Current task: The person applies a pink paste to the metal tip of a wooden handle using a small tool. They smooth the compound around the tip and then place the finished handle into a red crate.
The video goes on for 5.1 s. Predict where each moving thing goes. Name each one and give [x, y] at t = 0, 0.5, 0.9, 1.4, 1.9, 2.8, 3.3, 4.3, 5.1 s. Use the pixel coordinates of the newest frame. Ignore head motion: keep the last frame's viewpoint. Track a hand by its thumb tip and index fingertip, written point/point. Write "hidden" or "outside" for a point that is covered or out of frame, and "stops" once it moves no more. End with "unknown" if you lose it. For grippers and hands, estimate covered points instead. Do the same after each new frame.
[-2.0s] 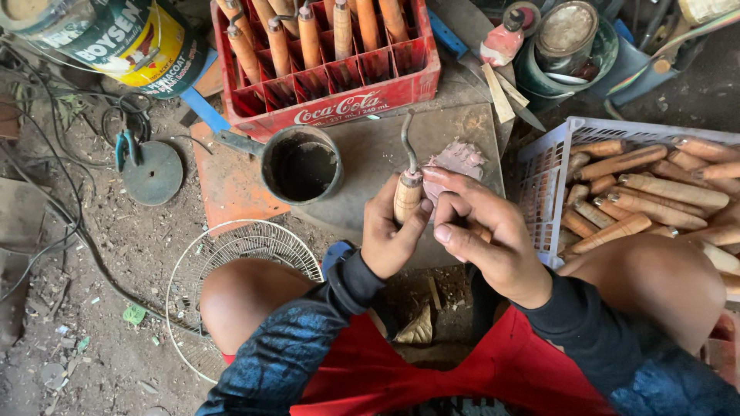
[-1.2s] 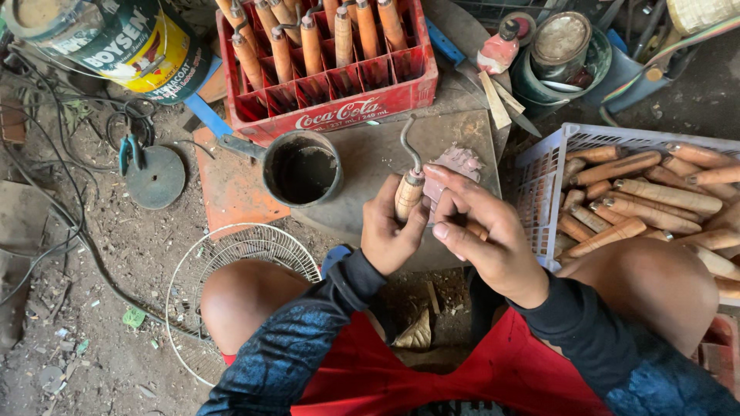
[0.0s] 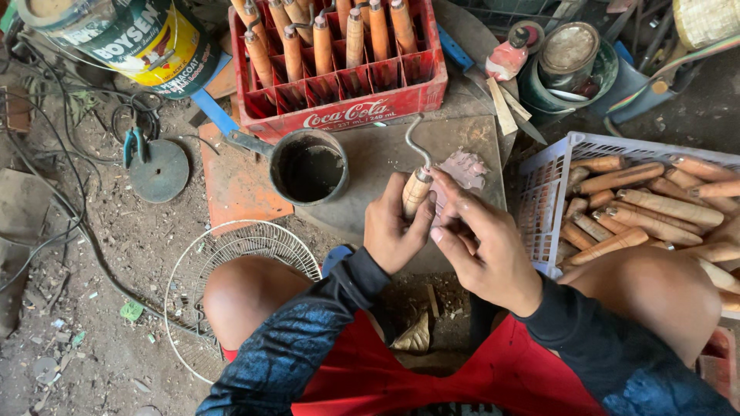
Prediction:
wooden handle with curved metal hook: [419, 186] [426, 194] [426, 201] [424, 204] [424, 207] [426, 208] [431, 210] [424, 209] [421, 212]
left hand: [432, 198]/[417, 190] [436, 213]/[439, 199] [439, 226]/[446, 208] [435, 227]/[445, 208] [436, 232]/[444, 214] [437, 232]/[441, 217] [435, 229]/[433, 213] [434, 232]/[443, 216] [431, 242]/[428, 239]
right hand: [439, 229]/[437, 184] [462, 214]/[440, 173] [470, 216]/[439, 188] [483, 207]/[462, 180] [472, 217]/[453, 192] [464, 222]/[450, 195] [479, 231]/[440, 199] [476, 232]/[434, 201] [480, 225]/[440, 199]

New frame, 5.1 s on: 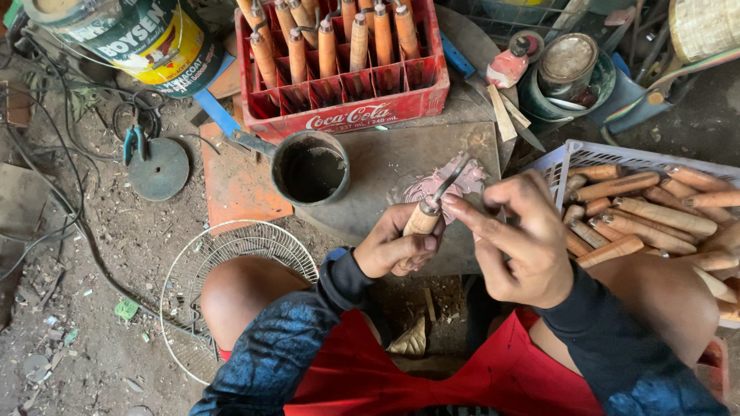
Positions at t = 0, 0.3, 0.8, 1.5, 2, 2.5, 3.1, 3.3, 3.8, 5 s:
wooden handle with curved metal hook: [425, 215] [427, 215] [425, 216] [432, 214] [434, 213] [433, 204] [430, 199] [427, 195] [425, 195] [419, 205]
left hand: [434, 245]/[431, 242] [434, 246]/[430, 243] [432, 247]/[428, 246] [434, 233]/[434, 219] [436, 229]/[425, 216] [433, 221]/[421, 206] [437, 213]/[430, 186] [435, 210]/[424, 184] [431, 210]/[419, 175] [432, 224]/[439, 207]
right hand: [484, 228]/[446, 201] [483, 225]/[448, 201] [485, 226]/[451, 197] [501, 221]/[481, 189] [485, 230]/[453, 196] [481, 228]/[458, 188] [468, 231]/[445, 186] [466, 233]/[445, 184] [456, 233]/[437, 180] [460, 233]/[428, 190]

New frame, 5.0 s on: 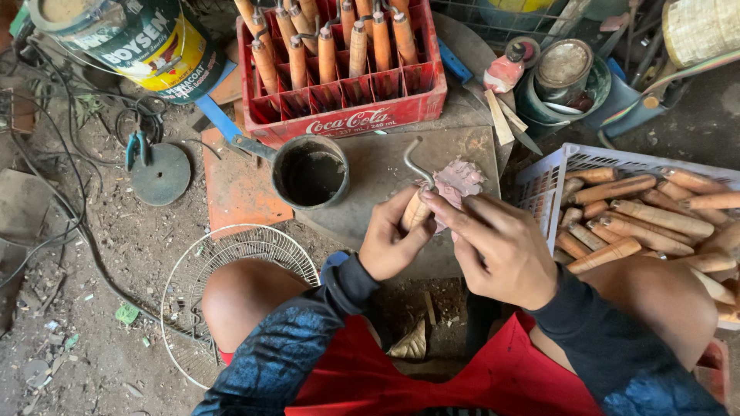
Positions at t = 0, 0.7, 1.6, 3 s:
wooden handle with curved metal hook: [419, 206] [422, 217] [416, 223] [422, 209]
left hand: [431, 225]/[439, 208] [418, 246]/[439, 238] [412, 236]/[448, 223] [437, 225]/[419, 204]
right hand: [460, 233]/[428, 191] [462, 233]/[432, 199] [460, 236]/[435, 197] [460, 243]/[443, 198]

